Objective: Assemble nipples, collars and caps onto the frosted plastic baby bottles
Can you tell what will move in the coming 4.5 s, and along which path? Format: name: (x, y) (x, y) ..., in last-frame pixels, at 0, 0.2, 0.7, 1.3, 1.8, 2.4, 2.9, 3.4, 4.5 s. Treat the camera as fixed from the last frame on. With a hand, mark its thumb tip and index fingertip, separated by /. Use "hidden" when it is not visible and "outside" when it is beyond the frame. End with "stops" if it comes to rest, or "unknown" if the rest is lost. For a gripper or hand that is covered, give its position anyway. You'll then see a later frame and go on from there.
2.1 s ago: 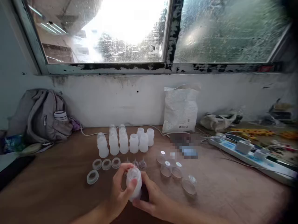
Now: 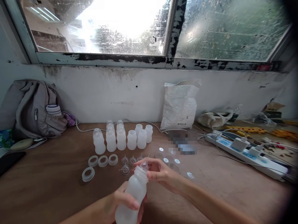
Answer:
frosted baby bottle: (132, 200) (135, 202) (134, 205) (135, 204) (139, 203) (137, 190) (135, 174) (126, 199) (127, 186)
bottle collar with nipple: (142, 171) (147, 177) (148, 180) (146, 178) (144, 174) (142, 159) (141, 164) (135, 175) (141, 183)
clear bottle cap: (189, 177) (189, 177) (189, 177) (189, 177) (189, 177) (189, 177) (189, 177) (189, 177) (147, 181)
left hand: (136, 205)/(145, 198) (147, 210)/(147, 197) (146, 214)/(145, 202) (147, 211)/(145, 201) (149, 212)/(147, 202) (144, 191)/(151, 187) (143, 183)/(138, 168) (138, 191)/(136, 182) (134, 193)/(132, 176)
right hand: (146, 175)/(135, 167) (145, 174)/(142, 170) (149, 176)/(147, 175) (146, 170)/(150, 176) (141, 186)/(141, 173) (133, 160)/(128, 154) (136, 172)/(135, 158) (178, 174)/(174, 165) (151, 169)/(148, 177)

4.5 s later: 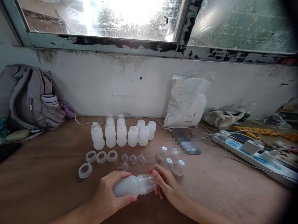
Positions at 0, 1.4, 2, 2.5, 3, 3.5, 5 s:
frosted baby bottle: (126, 187) (125, 196) (126, 204) (127, 212) (143, 111) (131, 122) (131, 124)
bottle collar with nipple: (142, 185) (142, 195) (144, 202) (145, 209) (156, 99) hidden hidden
clear bottle cap: (149, 184) (151, 195) (153, 201) (156, 207) (163, 95) hidden hidden
left hand: (134, 196)/(131, 176) (133, 211)/(130, 187) unknown
right hand: (153, 171)/(149, 178) (147, 211)/(144, 185) unknown

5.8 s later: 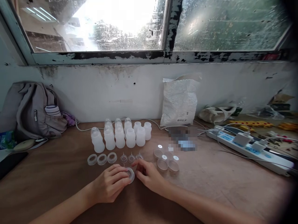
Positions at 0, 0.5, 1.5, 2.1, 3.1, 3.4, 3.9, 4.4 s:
clear silicone nipple: (135, 174) (127, 177) (130, 177) (129, 178) (130, 176) (130, 177) (130, 178) (130, 182)
left hand: (124, 183)/(131, 182) (125, 174)/(128, 170) (129, 172)/(130, 174) (129, 170)/(129, 175) (127, 179)/(130, 172) (128, 178)/(130, 173) (128, 172)/(129, 174) (129, 176)/(128, 179)
right hand: (138, 172)/(132, 169) (136, 181)/(129, 174) (132, 175)/(130, 173) (131, 173)/(130, 174) (134, 180)/(131, 172) (134, 179)/(131, 173) (131, 172)/(130, 173) (132, 176)/(132, 178)

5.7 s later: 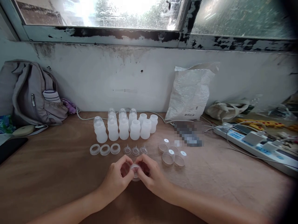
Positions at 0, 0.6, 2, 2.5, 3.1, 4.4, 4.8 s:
clear silicone nipple: (135, 173) (135, 169) (135, 171) (135, 175) (135, 175) (136, 165) (135, 167)
left hand: (134, 170)/(134, 170) (132, 171)/(133, 167) (131, 172)/(132, 169) (134, 171)/(132, 172) (135, 172)/(131, 173) (137, 167)/(136, 163) (135, 168)/(138, 164)
right hand: (139, 169)/(138, 169) (141, 173)/(136, 168) (141, 174)/(137, 170) (138, 171)/(138, 171) (140, 165)/(137, 171) (140, 155)/(145, 165) (140, 152)/(146, 161)

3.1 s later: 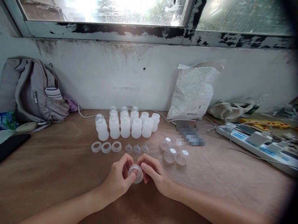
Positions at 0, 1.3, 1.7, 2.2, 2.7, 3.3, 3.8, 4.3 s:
frosted screw collar: (136, 174) (134, 168) (133, 169) (128, 163) (118, 153) (144, 149) (149, 150) (154, 149)
clear silicone nipple: (136, 173) (137, 163) (136, 165) (131, 157) (119, 147) (144, 145) (149, 144) (155, 143)
frosted baby bottle: (136, 128) (136, 128) (136, 128) (134, 130) (140, 151) (145, 163) (146, 160) (146, 171)
left hand: (136, 170)/(132, 171) (138, 165)/(136, 161) (136, 166)/(139, 162) (125, 154)/(134, 158) (114, 150)/(120, 144) (148, 155)/(143, 143) (155, 168)/(146, 147) (152, 169)/(152, 166)
right hand: (141, 163)/(138, 169) (141, 153)/(146, 163) (141, 150)/(147, 160) (138, 126)/(136, 124) (149, 146)/(147, 143) (160, 155)/(156, 146) (151, 148)/(149, 145) (157, 141)/(151, 141)

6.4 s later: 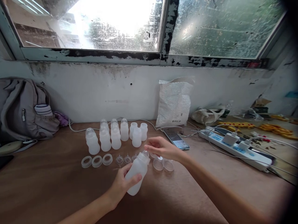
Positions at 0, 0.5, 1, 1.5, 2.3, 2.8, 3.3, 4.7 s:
frosted screw collar: (143, 157) (143, 158) (138, 163) (140, 165) (135, 161) (134, 158) (139, 161) (145, 168)
clear silicone nipple: (146, 152) (145, 153) (140, 158) (141, 159) (136, 155) (135, 151) (141, 154) (149, 161)
frosted baby bottle: (136, 177) (135, 177) (135, 184) (138, 195) (134, 182) (133, 180) (135, 183) (137, 189)
clear bottle cap: (158, 164) (158, 164) (158, 164) (158, 164) (158, 164) (158, 164) (152, 144) (149, 163)
left hand: (143, 175)/(143, 170) (141, 173)/(142, 174) (147, 187)/(144, 182) (144, 197)/(148, 194) (145, 178)/(141, 178) (139, 170)/(138, 167) (142, 175)/(142, 170) (145, 185)/(146, 178)
right hand: (145, 149)/(151, 153) (143, 149)/(147, 153) (129, 166)/(131, 164) (132, 171)/(133, 166) (132, 160)/(133, 155) (164, 162)/(157, 156) (156, 139)/(161, 145) (150, 155)/(158, 159)

